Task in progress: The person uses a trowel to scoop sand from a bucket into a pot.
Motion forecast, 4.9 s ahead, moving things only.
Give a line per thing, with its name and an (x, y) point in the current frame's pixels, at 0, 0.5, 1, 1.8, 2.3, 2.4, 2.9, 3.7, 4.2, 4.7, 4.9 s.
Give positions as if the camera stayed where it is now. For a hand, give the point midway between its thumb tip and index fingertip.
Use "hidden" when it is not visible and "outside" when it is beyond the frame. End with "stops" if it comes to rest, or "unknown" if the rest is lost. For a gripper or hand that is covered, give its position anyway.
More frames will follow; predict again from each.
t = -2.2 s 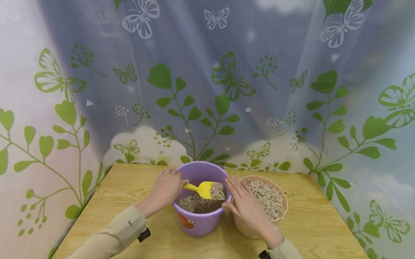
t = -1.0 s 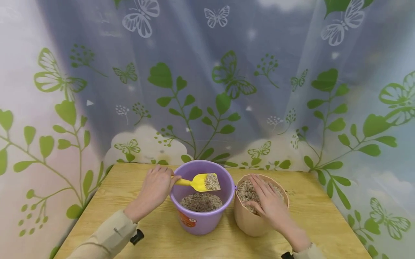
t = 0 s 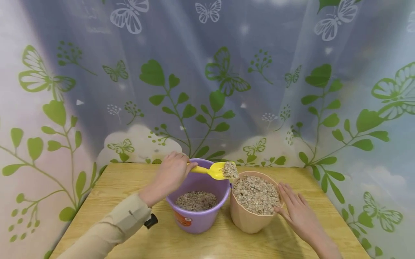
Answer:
yellow plastic trowel: (215, 171) (243, 176) (255, 189) (239, 185) (236, 168) (233, 165) (199, 170) (196, 183) (194, 191) (196, 196) (197, 197)
left hand: (193, 165) (223, 167) (239, 176) (228, 165) (219, 154) (214, 153) (182, 160) (184, 178) (187, 174) (191, 179) (191, 181)
right hand: (272, 192) (273, 193) (273, 193) (272, 193) (272, 193) (272, 193) (247, 187) (224, 186) stops

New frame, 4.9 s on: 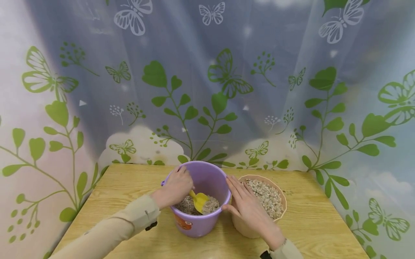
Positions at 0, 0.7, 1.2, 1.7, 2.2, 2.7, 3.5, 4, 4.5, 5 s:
yellow plastic trowel: (198, 199) (200, 190) (194, 186) (193, 188) (193, 185) (206, 175) (251, 180) (256, 188) (254, 184) (243, 177)
left hand: (192, 183) (182, 182) (175, 181) (174, 182) (174, 179) (186, 169) (232, 172) (242, 176) (239, 172) (229, 164)
right hand: (224, 189) (225, 189) (224, 189) (235, 187) (271, 191) (275, 195) stops

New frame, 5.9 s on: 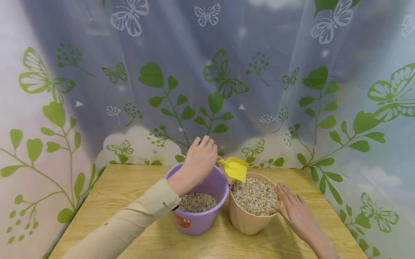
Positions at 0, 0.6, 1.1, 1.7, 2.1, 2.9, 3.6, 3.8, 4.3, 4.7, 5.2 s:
yellow plastic trowel: (231, 166) (208, 173) (190, 179) (180, 199) (180, 199) (194, 199) (193, 188) (192, 186) (189, 184) (189, 182) (194, 176)
left hand: (215, 154) (190, 164) (175, 169) (180, 179) (178, 179) (186, 186) (179, 180) (175, 177) (169, 178) (169, 177) (174, 170)
right hand: (271, 192) (257, 190) (227, 187) (222, 186) unknown

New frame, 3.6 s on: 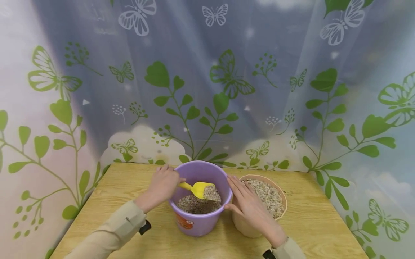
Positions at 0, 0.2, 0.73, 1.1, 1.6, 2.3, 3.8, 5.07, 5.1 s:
yellow plastic trowel: (197, 189) (195, 186) (193, 184) (193, 183) (198, 177) (238, 173) (252, 191) (225, 168) (222, 167)
left hand: (183, 180) (179, 177) (173, 178) (173, 177) (178, 170) (217, 166) (239, 173) (205, 158) (203, 158)

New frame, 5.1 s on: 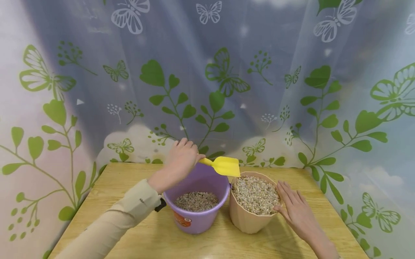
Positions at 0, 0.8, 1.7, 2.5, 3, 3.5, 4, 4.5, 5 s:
yellow plastic trowel: (219, 165) (183, 185) (186, 197) (191, 197) (194, 198) (198, 194) (197, 183) (191, 183) (190, 183)
left hand: (200, 156) (172, 170) (178, 180) (184, 184) (186, 183) (186, 183) (179, 177) (172, 176) (172, 176)
right hand: (271, 191) (226, 185) (222, 186) (222, 186) (222, 186) (222, 186) (222, 186) (222, 186) (234, 186)

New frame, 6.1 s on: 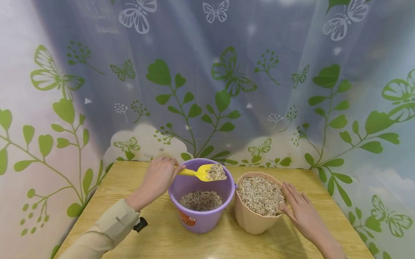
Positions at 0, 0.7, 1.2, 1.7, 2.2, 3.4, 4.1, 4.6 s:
yellow plastic trowel: (202, 173) (239, 170) (255, 180) (259, 179) (254, 174) (235, 162) (197, 171) (190, 183)
left hand: (182, 166) (220, 161) (239, 168) (247, 168) (241, 162) (217, 152) (182, 161) (183, 166)
right hand: (276, 192) (277, 192) (277, 191) (277, 191) (277, 191) (275, 192) (233, 185) (226, 186)

